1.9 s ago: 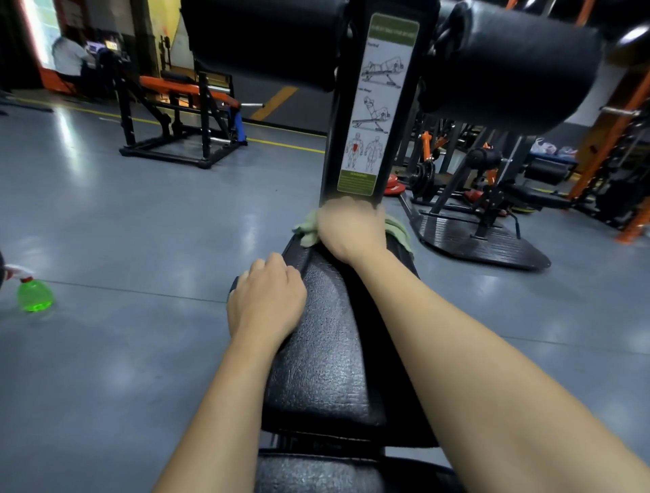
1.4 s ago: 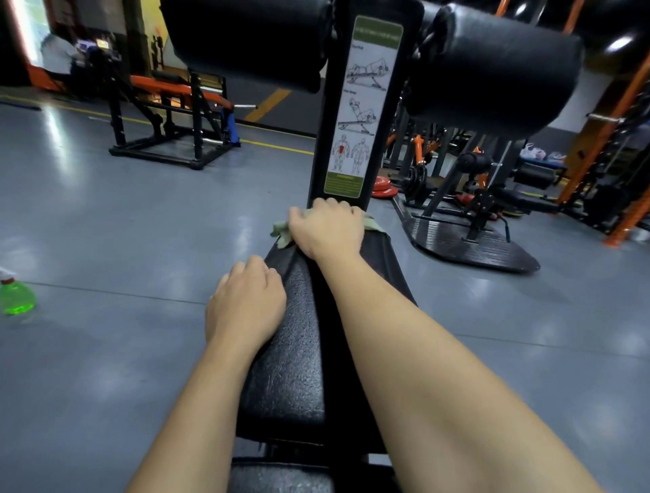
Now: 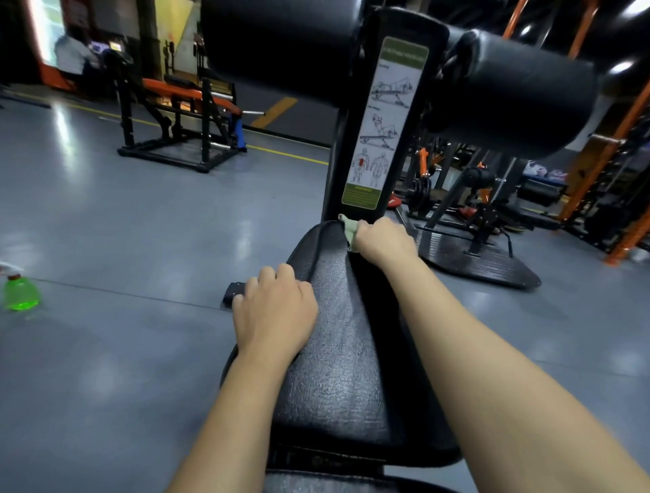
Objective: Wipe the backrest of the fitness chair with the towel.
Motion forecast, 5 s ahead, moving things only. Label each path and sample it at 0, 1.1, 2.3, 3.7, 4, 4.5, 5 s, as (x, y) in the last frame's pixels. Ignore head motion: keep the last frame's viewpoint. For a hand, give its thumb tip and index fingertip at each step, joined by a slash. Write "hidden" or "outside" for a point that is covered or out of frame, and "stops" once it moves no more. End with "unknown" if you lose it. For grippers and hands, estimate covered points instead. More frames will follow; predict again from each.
light green towel: (355, 234) (355, 231) (375, 247) (365, 238) (366, 238) (376, 246) (362, 238)
right hand: (368, 225)/(375, 235) (290, 240)/(296, 242) (298, 230)/(320, 225) (368, 233)/(399, 233) (364, 232)/(386, 240) (304, 232)/(322, 226) (342, 238)/(358, 221)

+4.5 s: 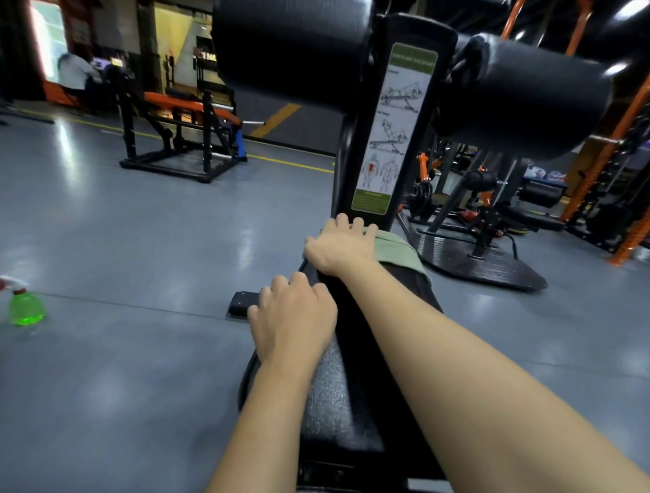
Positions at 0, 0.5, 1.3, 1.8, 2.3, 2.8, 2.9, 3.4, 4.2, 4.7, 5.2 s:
light green towel: (388, 251) (374, 243) (424, 343) (425, 382) (455, 438) (377, 354) (371, 341) (359, 241) (373, 246) (336, 246) (376, 247)
left hand: (306, 285)/(302, 293) (308, 287)/(302, 298) (327, 321)/(316, 318) (330, 443)/(301, 378) (347, 459)/(316, 384) (335, 437)/(306, 369) (324, 425)/(303, 369) (328, 365)/(299, 363) (336, 366)/(310, 321) (336, 366)/(314, 324) (335, 366)/(315, 326)
right hand: (315, 239)/(332, 232) (354, 244)/(369, 226) (382, 396)/(366, 345) (445, 339)/(416, 311) (375, 434)/(405, 361) (359, 376)/(363, 329) (358, 367)/(360, 321) (338, 238)/(346, 227) (378, 219)/(389, 229) (312, 238)/(312, 235) (371, 221)/(388, 228)

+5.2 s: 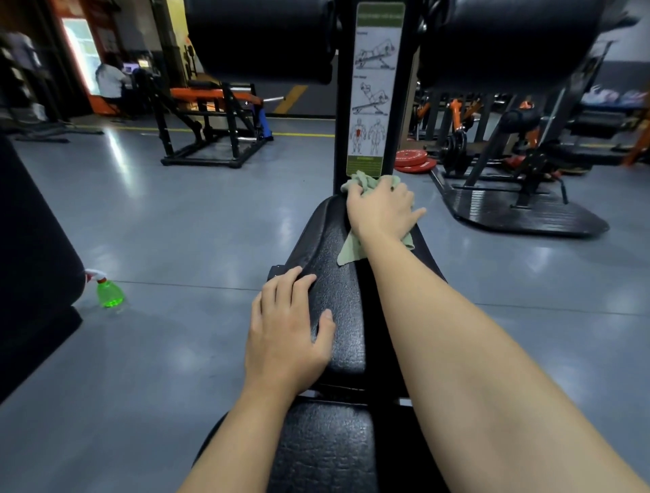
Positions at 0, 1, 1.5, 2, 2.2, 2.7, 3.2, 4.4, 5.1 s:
light green towel: (372, 208) (335, 211) (359, 205) (420, 244) (434, 270) (401, 218) (432, 283) (420, 264) (436, 280)
right hand: (362, 185)/(383, 189) (298, 208)/(307, 208) (349, 183)/(366, 183) (423, 234)/(432, 242) (428, 256)/(442, 265) (400, 197)/(397, 190) (424, 259)/(431, 261) (420, 245)/(423, 248) (433, 262)/(436, 269)

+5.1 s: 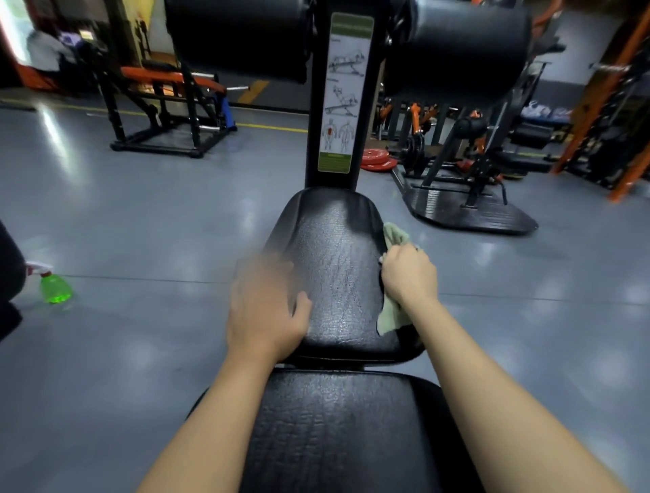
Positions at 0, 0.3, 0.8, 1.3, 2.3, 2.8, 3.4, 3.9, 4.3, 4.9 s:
light green towel: (396, 266) (406, 285) (375, 219) (412, 278) (422, 295) (379, 204) (411, 261) (415, 275) (377, 212) (423, 308)
right hand: (394, 250)/(396, 257) (411, 260)/(411, 271) (374, 202)/(374, 210) (407, 282)/(414, 281) (417, 307)/(429, 305) (374, 195)/(374, 203) (399, 262)/(418, 276) (370, 224)/(400, 239) (353, 210)/(385, 212) (398, 321)/(443, 316)

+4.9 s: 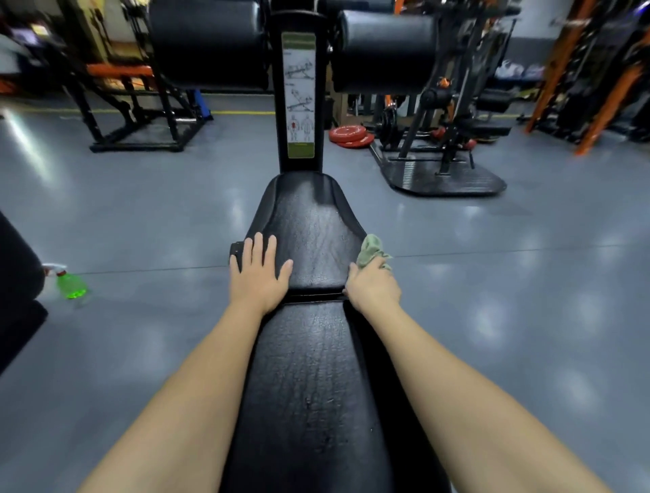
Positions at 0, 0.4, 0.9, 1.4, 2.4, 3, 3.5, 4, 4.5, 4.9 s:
light green towel: (373, 254) (289, 232) (268, 256) (277, 237) (283, 219) (296, 189) (278, 222) (290, 193) (281, 224) (280, 226)
left hand: (285, 261)/(270, 238) (268, 267)/(255, 251) (277, 262)/(262, 241) (272, 218)/(258, 209) (279, 206)/(254, 212) (289, 173)/(265, 172) (279, 217)/(254, 219) (280, 181)/(251, 195) (277, 212)/(250, 215) (273, 209)/(249, 216)
right hand: (354, 265)/(389, 259) (290, 240)/(275, 221) (308, 258)/(304, 242) (318, 246)/(317, 234) (295, 251)/(311, 232) stops

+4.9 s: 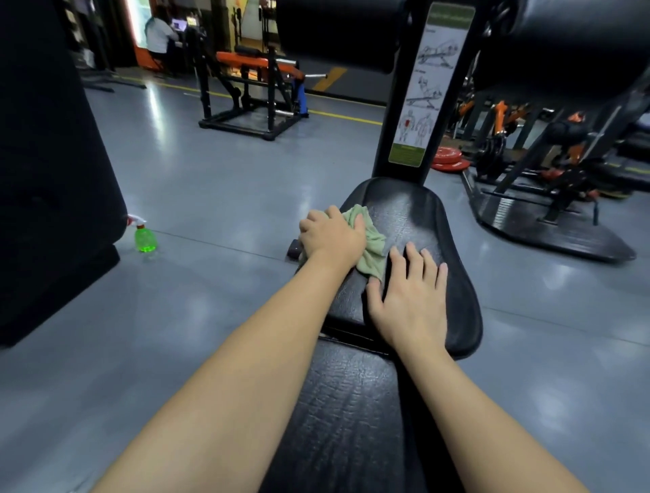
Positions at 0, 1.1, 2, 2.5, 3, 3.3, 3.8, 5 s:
light green towel: (359, 240) (353, 244) (351, 250) (379, 203) (336, 262) (363, 217) (355, 232) (346, 254)
left hand: (357, 217)/(326, 219) (346, 223)/(325, 222) (353, 235)/(331, 232) (373, 186)/(353, 185) (330, 251)/(312, 244) (354, 198)/(343, 195) (366, 221)/(335, 221) (356, 245)/(324, 239)
right hand: (377, 281)/(400, 255) (375, 278)/(398, 244) stops

